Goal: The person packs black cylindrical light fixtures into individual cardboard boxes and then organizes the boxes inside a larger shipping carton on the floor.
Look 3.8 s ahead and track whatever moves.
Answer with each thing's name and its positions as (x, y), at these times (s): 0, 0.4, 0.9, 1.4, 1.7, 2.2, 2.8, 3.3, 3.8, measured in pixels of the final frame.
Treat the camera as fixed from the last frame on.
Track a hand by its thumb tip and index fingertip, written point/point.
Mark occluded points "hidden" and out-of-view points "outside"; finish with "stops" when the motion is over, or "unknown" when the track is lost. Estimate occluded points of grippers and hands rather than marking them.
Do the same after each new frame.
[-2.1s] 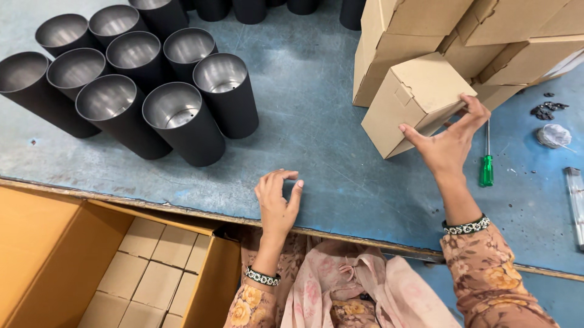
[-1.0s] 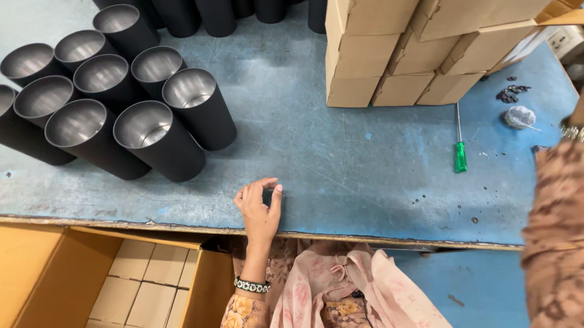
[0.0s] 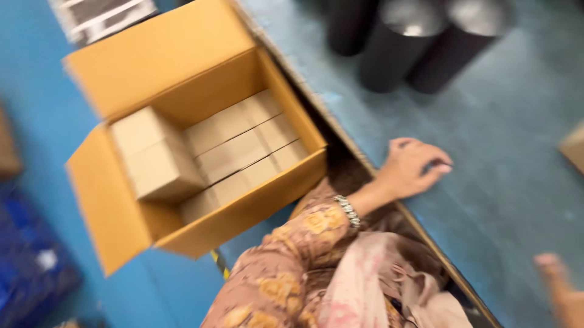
small brown cardboard box: (164, 171) (164, 171) (170, 171) (188, 172) (204, 167) (488, 176) (528, 194) (560, 252) (574, 257)
left hand: (448, 169)/(447, 163) (283, 134)/(284, 124) (189, 145)/(154, 132) (201, 197)/(188, 146) (213, 178)/(166, 138) (453, 220)/(491, 126) (462, 242)/(513, 163) (515, 287)/(552, 238) (516, 239)/(533, 220)
right hand: (511, 264)/(553, 253) (458, 254)/(473, 250) (450, 256)/(464, 251) (446, 249)/(464, 241) (453, 249)/(469, 241) (489, 256)/(529, 251) (497, 271)/(536, 261) (523, 288)/(559, 286) outside

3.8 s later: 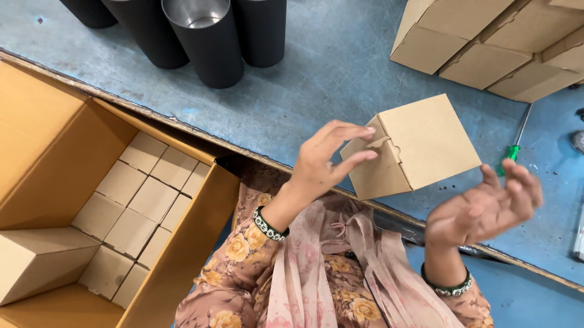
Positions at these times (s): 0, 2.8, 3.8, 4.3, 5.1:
small brown cardboard box: (412, 146) (412, 146) (401, 142) stops
left hand: (370, 153)/(369, 132) (246, 165)/(244, 162) (392, 191)/(386, 152) (368, 170)/(353, 149) (373, 195)/(371, 186)
right hand: (476, 209)/(515, 186) outside (417, 136)/(430, 130) (406, 137)/(424, 115) (432, 138)/(419, 76)

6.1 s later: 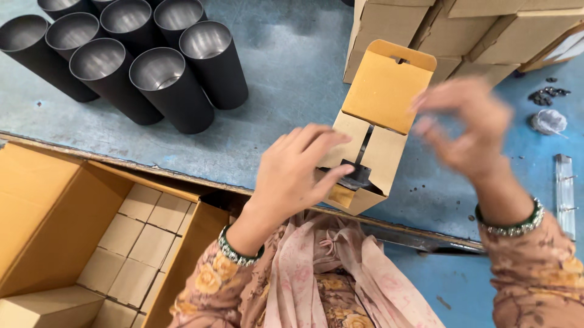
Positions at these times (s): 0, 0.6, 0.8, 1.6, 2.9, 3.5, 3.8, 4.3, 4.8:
small brown cardboard box: (367, 159) (362, 161) (364, 162) (363, 164) (365, 171) (373, 173) (354, 165) (353, 164) (371, 160)
black cylindrical light fixture: hidden (367, 156) (367, 156) (367, 156) (381, 158) (379, 168) (358, 162) (316, 155) (268, 148)
clear plastic bag: hidden (363, 154) (363, 154) (363, 154) (386, 146) (385, 171) (363, 160) (319, 152) (271, 143)
left hand: (347, 170)/(340, 142) (300, 129)/(310, 127) (304, 141)/(318, 141) (299, 131)/(284, 104) (362, 179)/(360, 173) (376, 160)/(382, 150) (353, 191)/(353, 182) (315, 182)/(318, 170) (227, 161)/(229, 155)
right hand: (411, 118)/(421, 107) (419, 179)/(423, 138) (428, 184)/(446, 163) (430, 188)/(431, 155) (395, 194)/(399, 182) (391, 219)/(435, 161) (347, 201)/(403, 145) (334, 194)/(321, 139) (346, 190)/(357, 131)

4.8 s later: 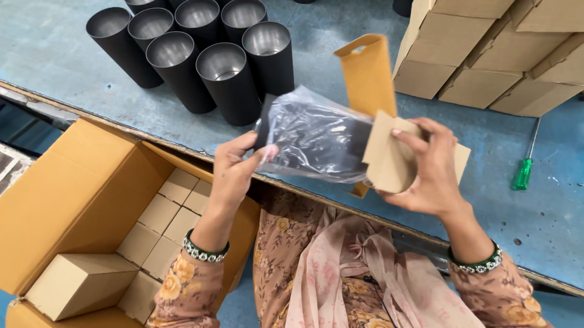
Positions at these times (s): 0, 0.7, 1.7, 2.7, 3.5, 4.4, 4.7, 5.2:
small brown cardboard box: (412, 159) (467, 141) (467, 141) (467, 141) (448, 148) (431, 151) (426, 148) (426, 146)
black cylindrical light fixture: (315, 138) (309, 176) (282, 80) (271, 69) stops
clear plastic bag: (315, 137) (330, 176) (369, 176) (503, 41) (444, 129) hidden hidden hidden
left hand: (272, 149)/(275, 144) (279, 197)/(276, 194) (291, 77)/(287, 73) (475, 114)/(475, 69) (448, 154)/(442, 95) (416, 159)/(391, 107) (404, 147)/(416, 138) (403, 169)/(410, 145)
right hand: (381, 190)/(400, 132) (357, 238)/(389, 183) (395, 204)/(406, 176) (525, 185)/(573, 173) (493, 130)/(487, 106) (457, 148)/(461, 126) (433, 170)/(429, 152) (425, 177)/(421, 158)

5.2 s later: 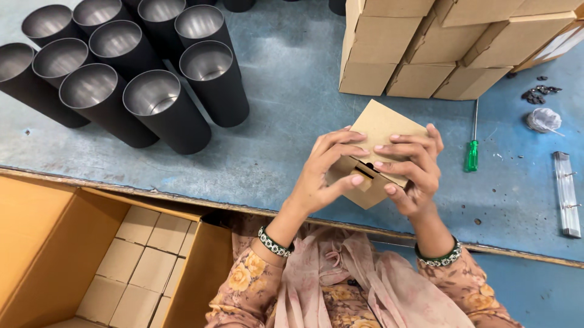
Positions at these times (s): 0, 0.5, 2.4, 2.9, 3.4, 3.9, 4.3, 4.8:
small brown cardboard box: (62, 323) (62, 323) (62, 323) (62, 323) outside outside outside (300, 179)
left hand: (360, 178)/(364, 153) (368, 170)/(360, 148) (295, 161)/(297, 156) (38, 280)/(39, 280) outside outside outside (304, 221)/(290, 167)

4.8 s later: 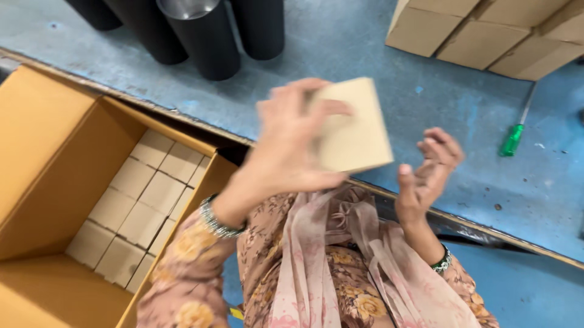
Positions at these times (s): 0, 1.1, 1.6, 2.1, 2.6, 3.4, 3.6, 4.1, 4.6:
small brown cardboard box: (347, 128) (382, 129) (375, 131) (375, 134) (396, 136) (382, 133) (400, 136) (406, 136) (382, 144)
left hand: (337, 175)/(339, 113) (352, 160)/(336, 141) (377, 191)/(357, 180) (368, 188)/(356, 182) (367, 186)/(355, 182) (339, 119)/(336, 102) (397, 158)/(394, 100) (398, 144)/(394, 89) (340, 99)/(345, 77)
right hand: (400, 165)/(423, 142) (385, 169)/(396, 152) (374, 164)/(384, 85) (389, 159)/(382, 79) (478, 49)/(453, 28) (405, 158)/(400, 119) (410, 170)/(417, 127) (449, 181)/(448, 164) (391, 155)/(435, 134)

